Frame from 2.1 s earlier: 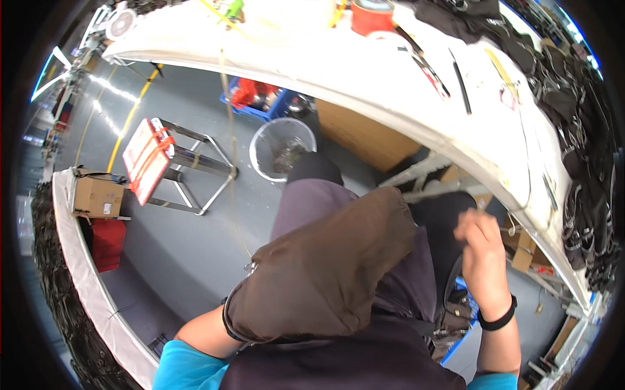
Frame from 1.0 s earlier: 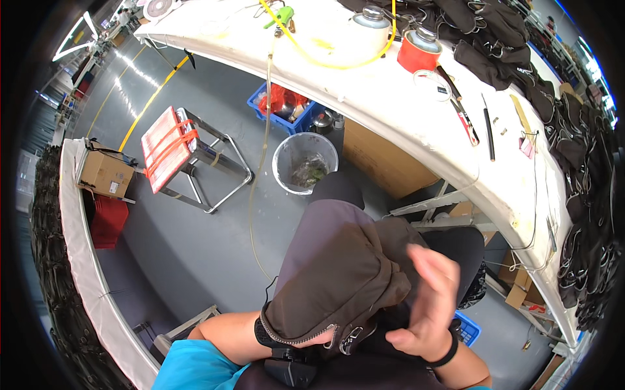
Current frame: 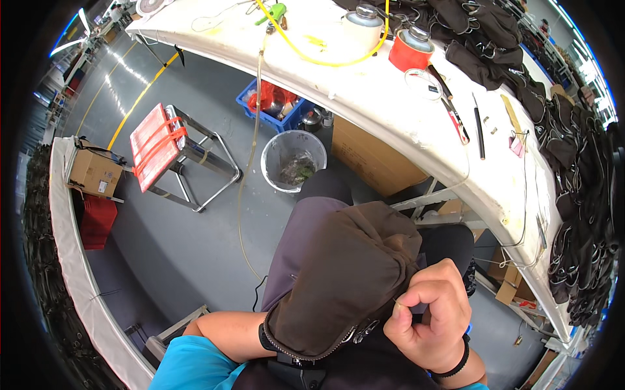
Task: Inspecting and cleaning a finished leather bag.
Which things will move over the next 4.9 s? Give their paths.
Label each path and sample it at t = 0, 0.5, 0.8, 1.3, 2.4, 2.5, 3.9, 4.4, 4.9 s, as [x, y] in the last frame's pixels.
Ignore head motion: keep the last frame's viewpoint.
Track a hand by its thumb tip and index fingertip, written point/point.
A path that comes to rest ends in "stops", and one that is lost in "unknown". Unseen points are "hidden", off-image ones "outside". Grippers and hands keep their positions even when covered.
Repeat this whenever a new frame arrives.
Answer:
dark brown zippered bag: [342, 278] [340, 275] [342, 274] [343, 276] [342, 281] [343, 280] [349, 275] [349, 272] [350, 268]
left hand: [410, 266]/[413, 256] [400, 251]/[403, 243] [399, 249]/[403, 240] [414, 249]/[414, 237] [399, 269]/[400, 260] [400, 268]/[401, 259] [409, 266]/[418, 248] [382, 293]/[405, 264] [360, 315]/[371, 301]
right hand: [395, 299]/[407, 299] [405, 316]/[422, 311] [407, 315]/[416, 304] [395, 297]/[399, 288] [379, 311]/[413, 303] [379, 309]/[412, 301] [388, 309]/[434, 260] [368, 303]/[387, 269] [361, 303]/[384, 281]

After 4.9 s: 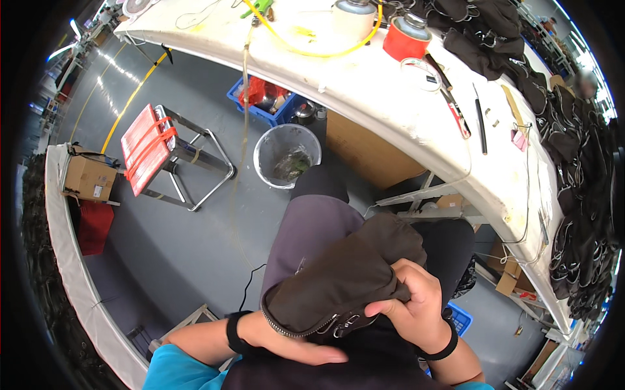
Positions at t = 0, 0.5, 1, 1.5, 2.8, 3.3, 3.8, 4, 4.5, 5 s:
dark brown zippered bag: [347, 276] [362, 280] [362, 275] [361, 269] [357, 265] [381, 263] [373, 261] [363, 262] [372, 258] [378, 261]
left hand: [357, 325]/[369, 311] [373, 300]/[390, 300] [352, 342]/[346, 339] [355, 324]/[359, 315] [350, 314]/[352, 308] [350, 309]/[353, 292] [343, 307]/[339, 290] [342, 314]/[340, 300] [348, 293]/[348, 292] [344, 316]/[349, 277]
right hand: [359, 311]/[383, 287] [362, 329]/[373, 315] [366, 326]/[387, 317] [362, 332]/[380, 316] [360, 317]/[374, 308] [355, 316]/[373, 308] [356, 314]/[376, 309] [355, 314]/[373, 308] [354, 314]/[369, 306] [354, 314]/[368, 306]

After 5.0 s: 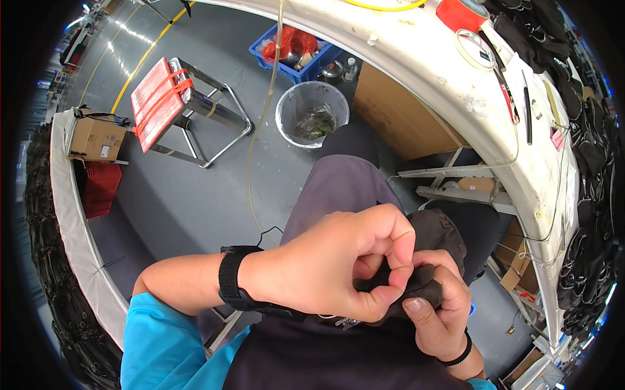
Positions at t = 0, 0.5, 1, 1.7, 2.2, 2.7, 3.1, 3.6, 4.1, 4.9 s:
dark brown zippered bag: [428, 242] [407, 242] [426, 240] [394, 260] [418, 263] [444, 266] [450, 267] [456, 266] [475, 258] [473, 279]
left hand: [387, 303]/[402, 259] [388, 300]/[387, 285] [393, 287]/[395, 267] [323, 228]/[314, 213] [423, 302]/[430, 291] [445, 299]/[452, 283] [450, 307]/[461, 278] [449, 310]/[463, 277] [483, 286]/[488, 258] [496, 305]/[500, 279]
right hand: [397, 301]/[410, 291] [394, 301]/[410, 293] [396, 299]/[410, 292] [424, 292]/[425, 281] [451, 298]/[447, 281] [442, 332]/[477, 326] [433, 346]/[453, 341] [457, 317]/[488, 310] [475, 295]/[509, 274] [487, 326]/[509, 316]

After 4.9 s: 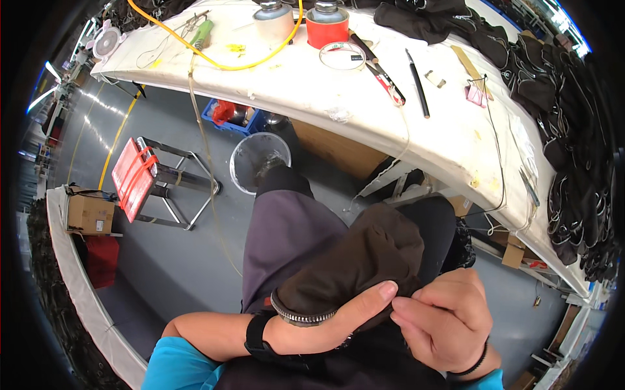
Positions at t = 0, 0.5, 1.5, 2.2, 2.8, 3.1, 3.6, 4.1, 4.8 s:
dark brown zippered bag: [352, 265] [349, 267] [354, 269] [353, 267] [352, 263] [358, 251] [355, 240] [358, 247] [364, 259]
left hand: [389, 289]/[399, 261] [403, 291]/[406, 260] [410, 288]/[395, 292] [410, 290]/[400, 288] [411, 283]/[398, 289] [396, 279]/[397, 274] [356, 264]/[367, 224] [377, 264]/[388, 237] [390, 306]/[395, 264]
right hand: [396, 314]/[404, 300] [413, 310]/[410, 310] [425, 311]/[426, 308] [427, 315]/[420, 308] [422, 299]/[421, 302] [419, 305]/[428, 301] [533, 194]/[532, 191] [540, 184]/[542, 184] [564, 198]/[562, 187]

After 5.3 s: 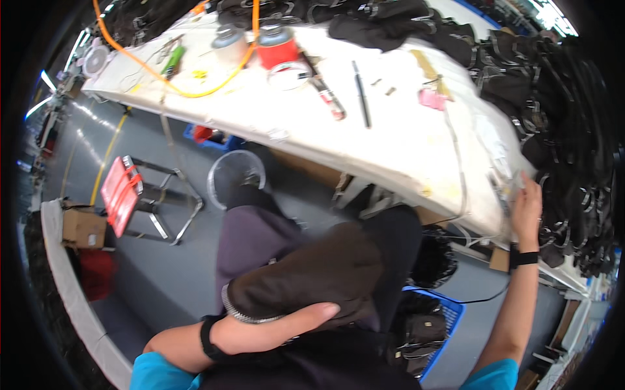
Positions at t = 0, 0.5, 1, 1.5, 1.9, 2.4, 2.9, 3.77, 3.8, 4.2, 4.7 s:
dark brown zippered bag: [308, 276] [327, 281] [322, 285] [338, 288] [336, 294] [339, 292] [339, 292] [341, 290] stops
metal thread snips: [499, 195] [500, 194] [510, 211] [430, 319] [410, 332] [410, 330] [407, 331] [418, 332] [419, 330] [430, 344] [381, 368]
thin pick tool with yellowish end: [518, 181] [503, 183] stops
left hand: [331, 313]/[341, 272] [349, 312]/[361, 276] [363, 318]/[371, 269] [373, 328]/[377, 280] [376, 332]/[377, 287] [378, 334]/[379, 297] [381, 340]/[383, 307] [378, 326]/[383, 295] [377, 324]/[382, 294] stops
right hand: [522, 191]/[523, 175] [503, 207]/[506, 199] [514, 215]/[502, 225] [425, 332]/[444, 303] [414, 336]/[435, 316] [413, 338]/[434, 311] [414, 337]/[428, 318] [409, 331]/[422, 314] [410, 333]/[421, 314] [403, 351]/[412, 321] [387, 341]/[381, 337]

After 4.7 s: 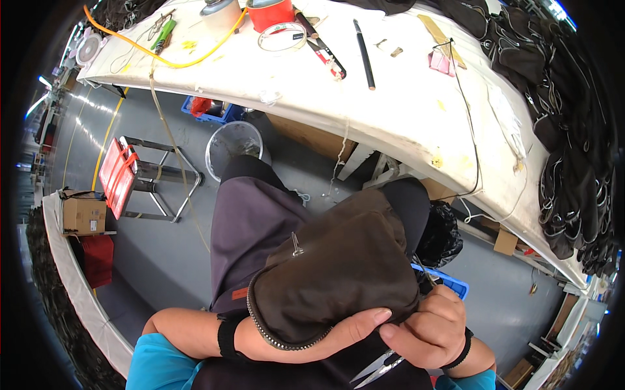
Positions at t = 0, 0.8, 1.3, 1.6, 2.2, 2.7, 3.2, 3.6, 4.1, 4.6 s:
dark brown zippered bag: [337, 271] [338, 277] [340, 275] [340, 273] [343, 273] [352, 272] [350, 266] [353, 266] [356, 258] [390, 282]
metal thread snips: [381, 367] [414, 369] [377, 367] [365, 372] [396, 364] [405, 355] [432, 315] [432, 304] [456, 311] [459, 356]
left hand: [376, 317]/[384, 279] [380, 324]/[389, 281] [390, 314]/[397, 288] [381, 320]/[386, 297] [377, 312]/[390, 300] [386, 308]/[402, 280] [395, 301]/[407, 279] [394, 302]/[413, 272] [395, 300]/[412, 277] [413, 297]/[427, 281]
right hand: [390, 332]/[383, 331] [387, 336]/[401, 330] [394, 319]/[400, 320] [367, 344]/[373, 330] [391, 322]/[407, 316] [380, 328]/[400, 320] [392, 309]/[393, 308] [394, 310]/[391, 304] [399, 329]/[431, 282] [390, 337]/[433, 321]

